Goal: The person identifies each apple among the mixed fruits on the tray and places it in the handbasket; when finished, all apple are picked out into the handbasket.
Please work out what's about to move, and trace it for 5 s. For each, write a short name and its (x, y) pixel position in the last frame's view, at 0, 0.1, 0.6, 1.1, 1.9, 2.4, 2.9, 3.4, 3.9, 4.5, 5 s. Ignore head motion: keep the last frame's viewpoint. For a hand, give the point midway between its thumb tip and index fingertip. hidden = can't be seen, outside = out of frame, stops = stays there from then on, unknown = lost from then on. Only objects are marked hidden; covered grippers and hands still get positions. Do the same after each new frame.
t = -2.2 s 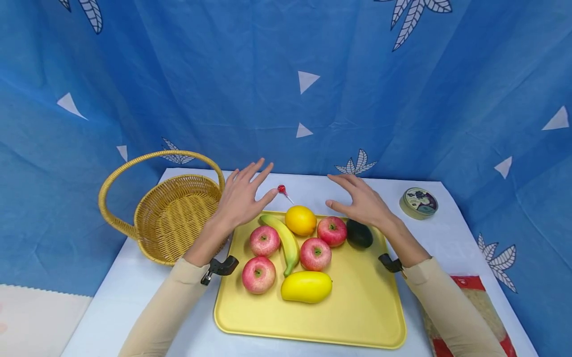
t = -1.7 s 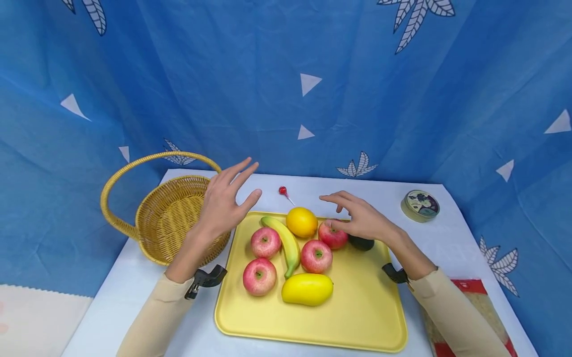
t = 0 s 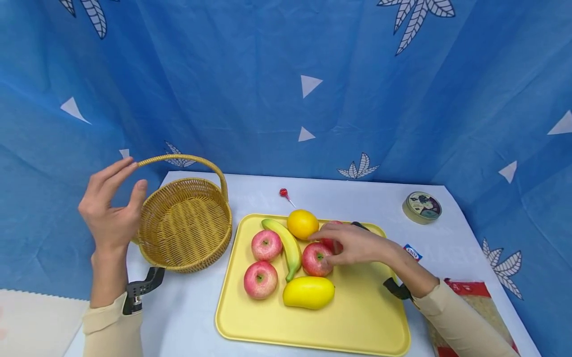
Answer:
left hand: (134, 169) (129, 170) (113, 176) (107, 182) stops
right hand: (314, 255) (313, 256) (313, 262) (310, 262) (306, 263) (305, 264) (305, 264) (305, 264) (305, 264) (302, 261) (298, 258)

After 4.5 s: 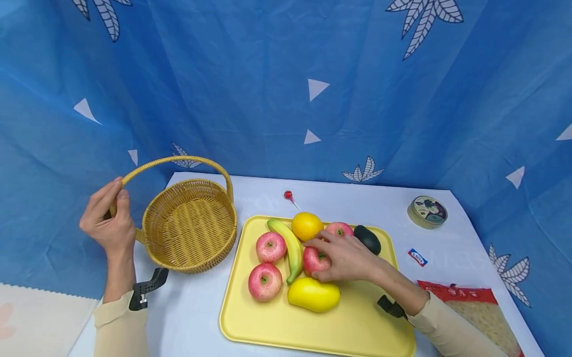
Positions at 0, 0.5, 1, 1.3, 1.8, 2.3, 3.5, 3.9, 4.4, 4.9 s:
pink-red apple: (317, 260) (313, 257) (303, 255) (297, 250) (283, 242) (270, 235) (237, 227) (222, 226) (211, 228) (208, 230)
right hand: (307, 263) (303, 260) (294, 258) (287, 253) (272, 246) (259, 238) (225, 229) (210, 228) (199, 232) (196, 233)

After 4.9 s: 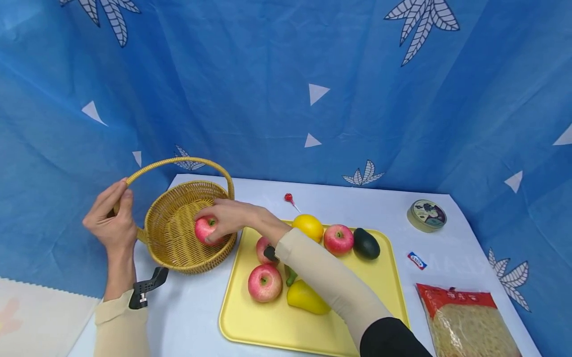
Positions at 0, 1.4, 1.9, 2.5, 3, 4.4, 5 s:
right hand: (197, 233) (195, 242) (196, 240) (196, 238) (196, 239) (257, 249) (285, 241)

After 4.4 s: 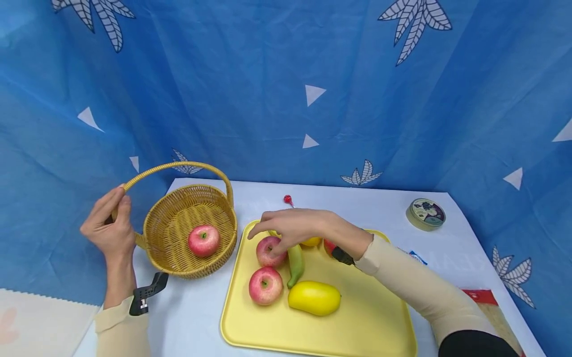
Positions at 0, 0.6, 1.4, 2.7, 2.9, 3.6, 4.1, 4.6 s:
right hand: (258, 251) (284, 242) (312, 237) (334, 241) (333, 242) stops

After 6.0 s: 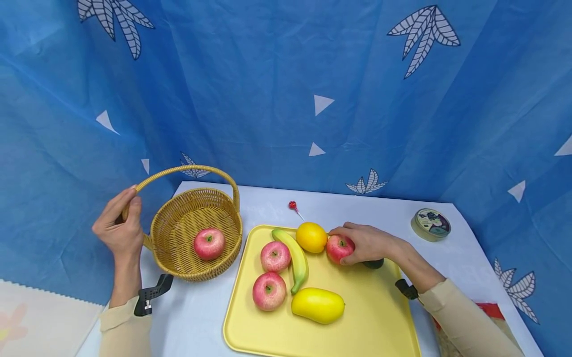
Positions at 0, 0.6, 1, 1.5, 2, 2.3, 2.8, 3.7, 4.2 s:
pink-red apple: (341, 248) (339, 246) (339, 244) (337, 242) (334, 243) (333, 243) (327, 243) (320, 245) (311, 244)
right hand: (335, 253) (334, 251) (333, 249) (330, 247) (328, 247) (326, 247) (320, 248) (314, 251) (304, 251)

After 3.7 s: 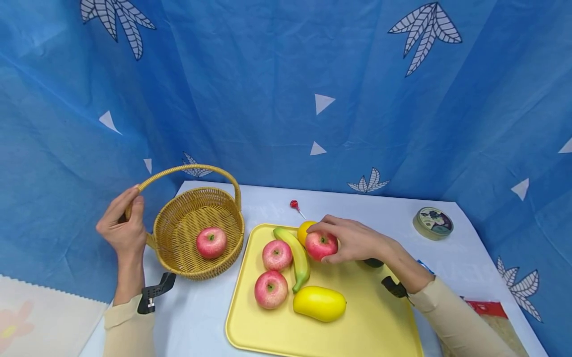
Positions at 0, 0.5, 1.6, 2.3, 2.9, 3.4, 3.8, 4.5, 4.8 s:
pink-red apple: (322, 244) (312, 243) (289, 242) (278, 243) (268, 239) (254, 236) (244, 235) (232, 230) (226, 231)
right hand: (315, 250) (305, 250) (282, 248) (270, 248) (260, 243) (245, 240) (235, 240) (223, 236) (217, 235)

